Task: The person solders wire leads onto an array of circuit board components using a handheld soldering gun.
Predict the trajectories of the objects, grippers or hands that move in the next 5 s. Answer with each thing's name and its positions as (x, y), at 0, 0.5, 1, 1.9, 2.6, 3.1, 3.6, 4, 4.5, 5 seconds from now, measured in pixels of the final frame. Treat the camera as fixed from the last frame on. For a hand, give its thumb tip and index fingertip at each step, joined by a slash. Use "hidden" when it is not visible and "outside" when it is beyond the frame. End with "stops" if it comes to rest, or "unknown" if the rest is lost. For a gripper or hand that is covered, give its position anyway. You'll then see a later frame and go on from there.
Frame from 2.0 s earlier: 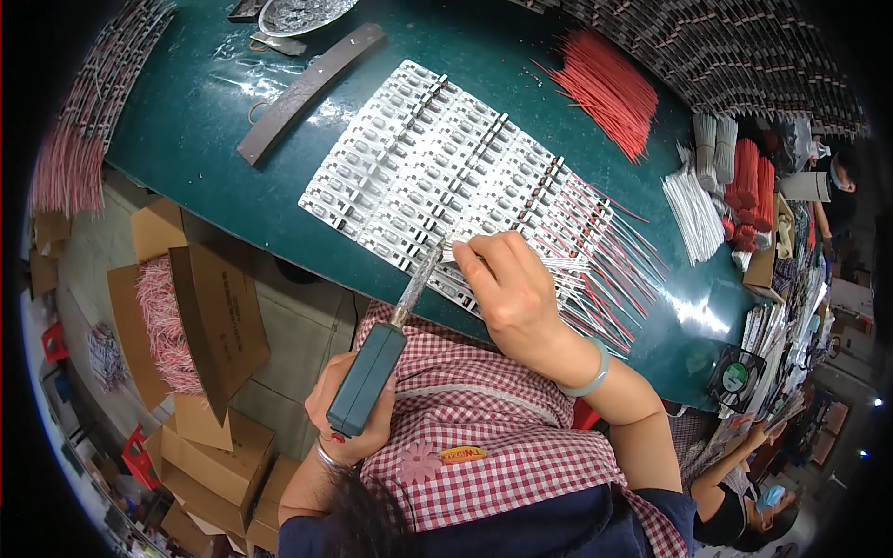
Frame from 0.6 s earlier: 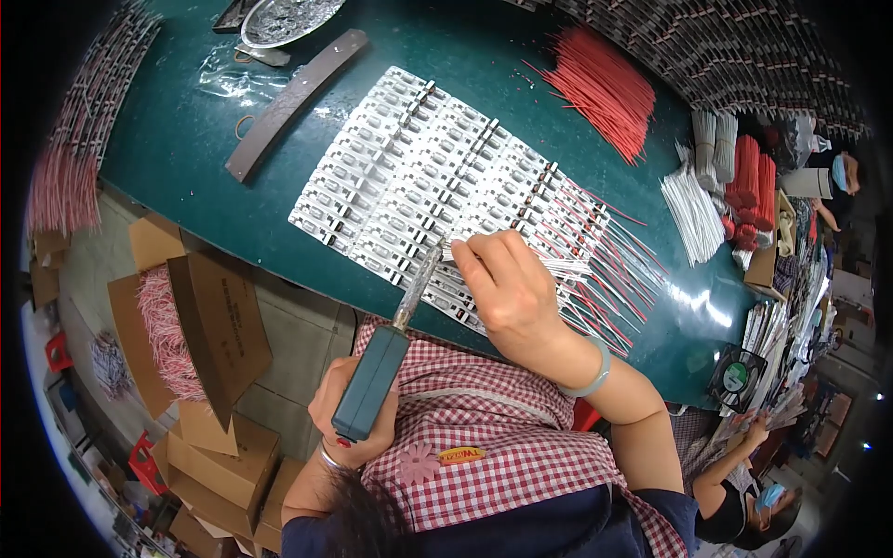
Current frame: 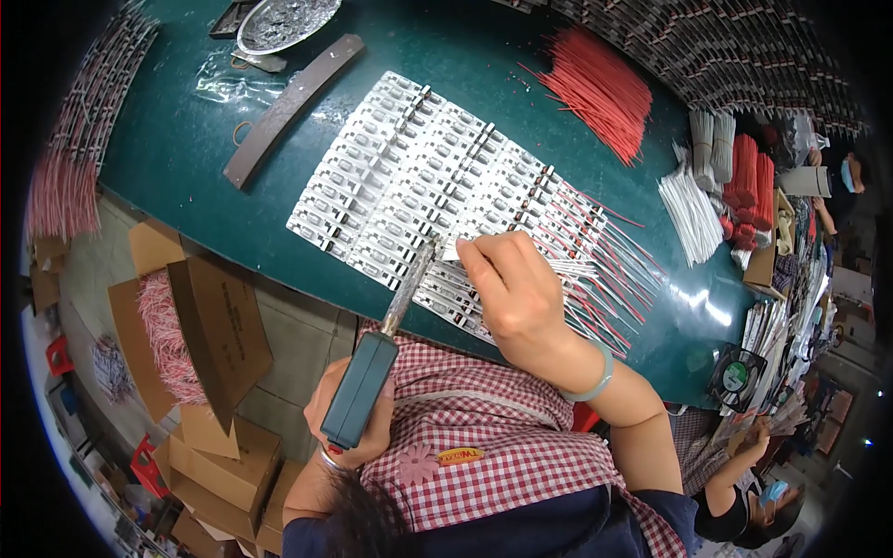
dark green soldering gun: (370, 365) (383, 353) (366, 365) (386, 345) (377, 348) (390, 337) (371, 351) (386, 335) (390, 331) (377, 340)
small bunch of white wires: (564, 266) (563, 258) (562, 257) (566, 247) (576, 244) (572, 241) (574, 244) (577, 238) (574, 237) (583, 241)
left hand: (383, 384)/(376, 369) (390, 372)/(386, 358) (384, 384)/(377, 371) (392, 369)/(387, 352) (392, 367)/(385, 348) (397, 363)/(391, 343) (391, 371)/(382, 352) (399, 356)/(392, 335) (400, 356)/(391, 341) (393, 365)/(384, 346)
right hand: (478, 282)/(468, 243) (479, 274)/(468, 234) (477, 275)/(468, 236) (481, 266)/(471, 224) (489, 255)/(483, 215) (487, 257)/(479, 215) (488, 260)/(478, 217) (491, 247)/(485, 207) (490, 249)/(477, 207) (495, 253)/(489, 209)

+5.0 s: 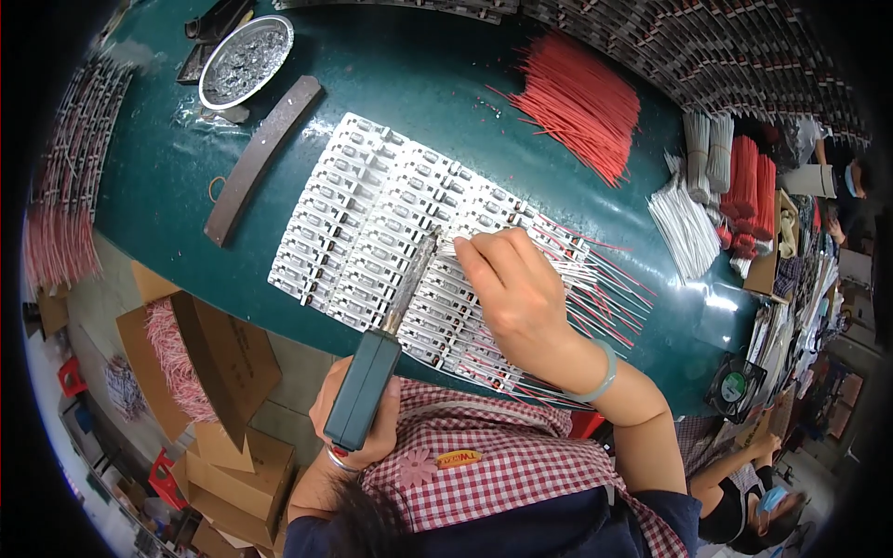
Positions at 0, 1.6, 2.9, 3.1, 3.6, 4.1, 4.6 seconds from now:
dark green soldering gun: (373, 364) (386, 351) (385, 342) (386, 342) (373, 352) (382, 337) (390, 334)
small bunch of white wires: (565, 268) (562, 263) (568, 252) stops
left hand: (389, 386)/(379, 369) (397, 373)/(388, 360) (395, 366)/(389, 350) (397, 367)/(390, 352) (388, 376)/(377, 358) (393, 363)/(385, 344) (399, 363)/(392, 349)
right hand: (478, 282)/(468, 241) (475, 275)/(465, 234) (482, 265)/(468, 224) (479, 266)/(469, 227) (479, 267)/(470, 229) (481, 258)/(473, 218) (482, 257)/(468, 217)

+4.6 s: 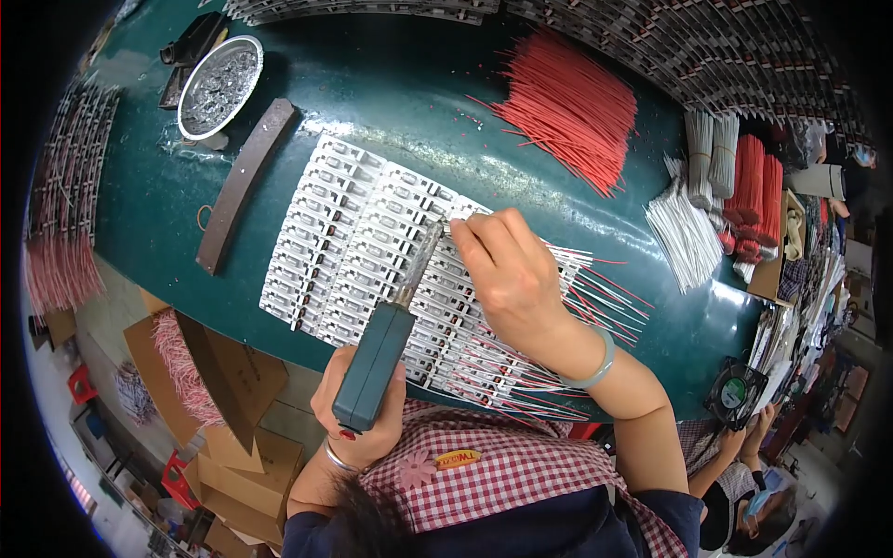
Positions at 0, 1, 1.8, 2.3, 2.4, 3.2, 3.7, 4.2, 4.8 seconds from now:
dark green soldering gun: (385, 339) (385, 320) (361, 330) (330, 315) (332, 309) (329, 310) (339, 305) (351, 301) (384, 289)
small bunch of white wires: (564, 255) (575, 241) (576, 236) (700, 277) hidden hidden hidden hidden hidden
small bunch of red wires: hidden hidden hidden hidden hidden (573, 82) (607, 107) (590, 212) (575, 222)
left hand: (394, 367)/(387, 355) (394, 356)/(385, 335) (389, 359)/(372, 336) (358, 348)/(335, 319) (359, 343)/(336, 313) (359, 343)/(331, 315) (368, 340)/(343, 309) (378, 342)/(352, 309) (401, 331)/(384, 317)
right hand: (474, 261)/(458, 221) (483, 244)/(473, 205) (482, 237)/(473, 202) (652, 233)/(653, 218) (661, 228)/(663, 214) (556, 88)/(544, 73) (522, 143)/(525, 139) (507, 210)/(490, 185) (498, 227)/(484, 191)

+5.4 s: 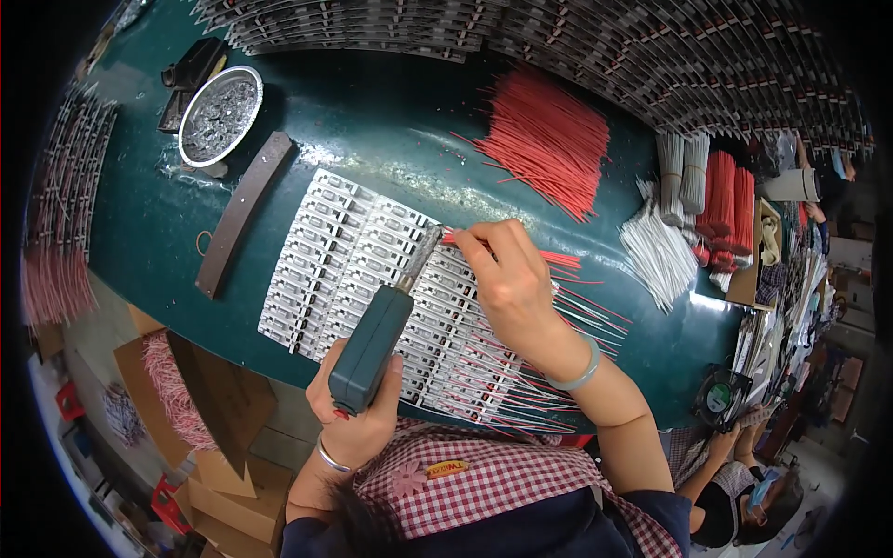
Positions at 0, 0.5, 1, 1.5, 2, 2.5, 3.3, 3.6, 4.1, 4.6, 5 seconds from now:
dark green soldering gun: (384, 319) (360, 336) (365, 341) (378, 337) (356, 350) (367, 351) (353, 364) (355, 366) (367, 359) (349, 371) (353, 376)
small bunch of red wires: (551, 258) (552, 259) (546, 273) (544, 269) (543, 269) (537, 277) (537, 277) (539, 297) (536, 291) (535, 291) (533, 309)
left hand: (394, 361)/(383, 352) (384, 372)/(364, 352) (382, 376)/(367, 359) (388, 375)/(374, 363) (378, 382)/(361, 364) (381, 386)/(369, 372) (375, 393)/(360, 374) (373, 396)/(358, 378) (379, 392)/(367, 380) (372, 400)/(356, 384) (372, 404)/(354, 387)
right hand: (475, 265)/(464, 232) (475, 266)/(464, 233) (465, 277)/(456, 245) (465, 278)/(454, 247) (463, 277)/(455, 248) (457, 289)/(448, 256) (457, 289)/(448, 256) (454, 298)/(445, 268) (452, 298)/(442, 268) (453, 299)/(443, 269) (450, 308)/(437, 281)

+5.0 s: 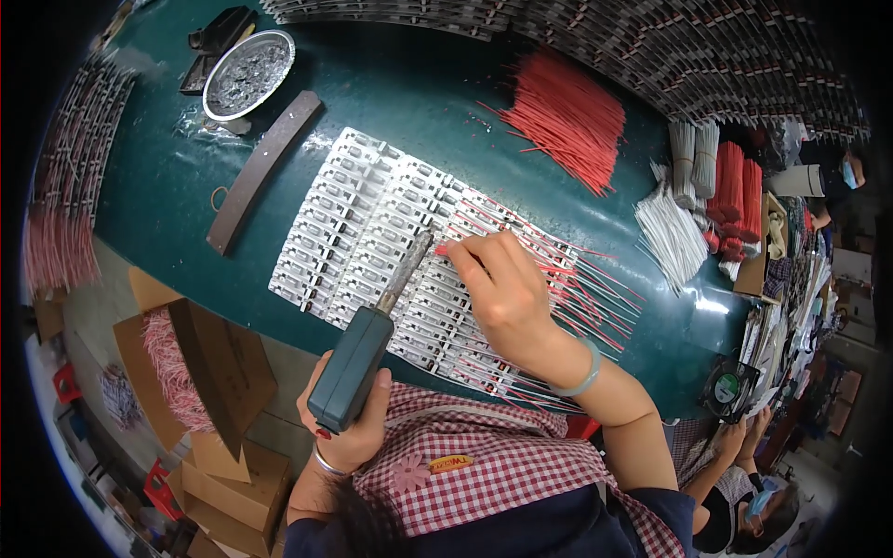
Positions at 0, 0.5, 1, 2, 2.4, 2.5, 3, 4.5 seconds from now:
dark green soldering gun: (363, 343) (374, 338) (357, 352) (367, 348) (373, 347) (374, 346) (354, 362) (354, 367)
small bunch of red wires: (553, 276) (551, 272) (548, 271) (547, 285) (547, 285) (547, 284) (550, 286) (539, 310)
left hand: (381, 374)/(364, 354) (387, 374)/(373, 359) (375, 382)/(360, 362) (379, 383)/(368, 366) (381, 382)/(370, 368) (382, 382)/(371, 369) (372, 387)/(360, 371) (369, 396)/(359, 380)
right hand: (468, 275)/(457, 244) (465, 274)/(457, 244) (465, 273)/(457, 243) (462, 285)/(452, 255) (463, 287)/(453, 256) (464, 287)/(453, 256) (463, 291)/(453, 261) (457, 302)/(438, 277)

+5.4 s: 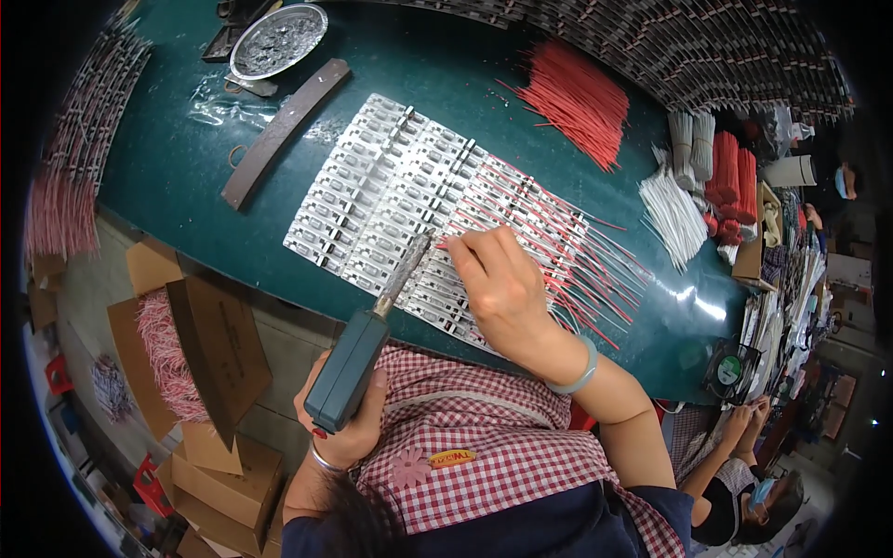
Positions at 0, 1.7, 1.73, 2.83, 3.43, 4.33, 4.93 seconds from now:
dark green soldering gun: (360, 345) (354, 356) (355, 356) (359, 356) (343, 359) (358, 359) (340, 369)
small bunch of red wires: (550, 282) (544, 301) (543, 302) (541, 305) (540, 305) (532, 319) (533, 322)
left hand: (377, 375)/(365, 357) (369, 387)/(357, 370) (369, 386)/(358, 370) (372, 388)/(361, 371) (364, 387)/(352, 370) (369, 390)/(358, 377) (359, 397)/(345, 377)
right hand: (462, 266)/(458, 242) (462, 288)/(447, 261) (463, 288)/(446, 261) (455, 286)/(448, 258) (456, 285)/(446, 259) (451, 295)/(438, 271) (450, 297)/(442, 269)

